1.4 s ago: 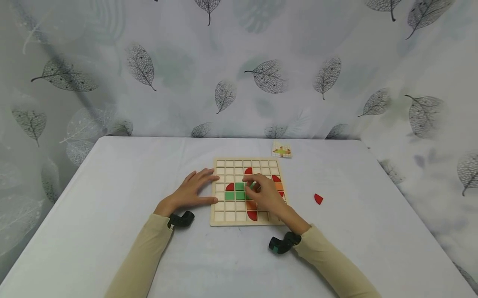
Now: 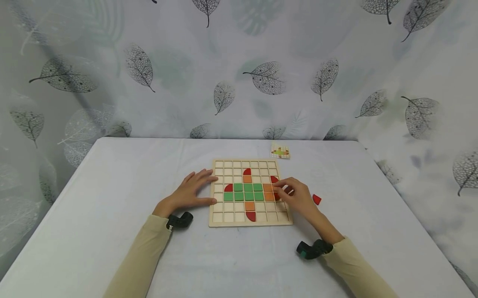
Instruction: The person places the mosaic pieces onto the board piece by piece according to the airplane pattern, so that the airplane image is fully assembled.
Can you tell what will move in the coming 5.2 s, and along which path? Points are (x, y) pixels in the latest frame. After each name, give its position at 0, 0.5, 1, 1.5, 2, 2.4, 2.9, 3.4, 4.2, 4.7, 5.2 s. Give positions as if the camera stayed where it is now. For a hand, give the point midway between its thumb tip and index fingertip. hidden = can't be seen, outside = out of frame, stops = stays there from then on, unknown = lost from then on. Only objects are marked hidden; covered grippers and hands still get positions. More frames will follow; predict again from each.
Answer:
red quarter-circle mosaic piece: (317, 199) (317, 199) (316, 198) (316, 198) (308, 201) (308, 201) (302, 199) (295, 200) (283, 197) (272, 197) (262, 196)
right hand: (278, 188) (293, 192) (305, 193) (315, 197) (310, 198) (309, 203) (304, 201) (297, 201) (284, 200) (273, 198) (264, 199)

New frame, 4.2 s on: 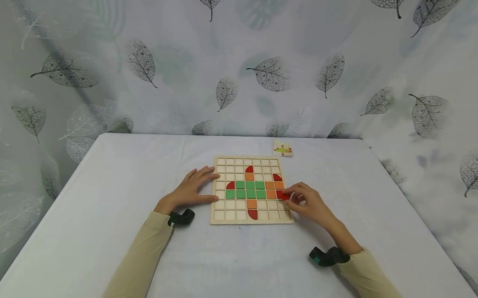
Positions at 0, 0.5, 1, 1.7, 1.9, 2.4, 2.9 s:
red quarter-circle mosaic piece: (285, 196) (274, 195) (265, 194) (248, 194) (243, 195) (234, 193) (225, 195)
right hand: (287, 199) (276, 197) (266, 197) (249, 197) (244, 197) (235, 195) (227, 196)

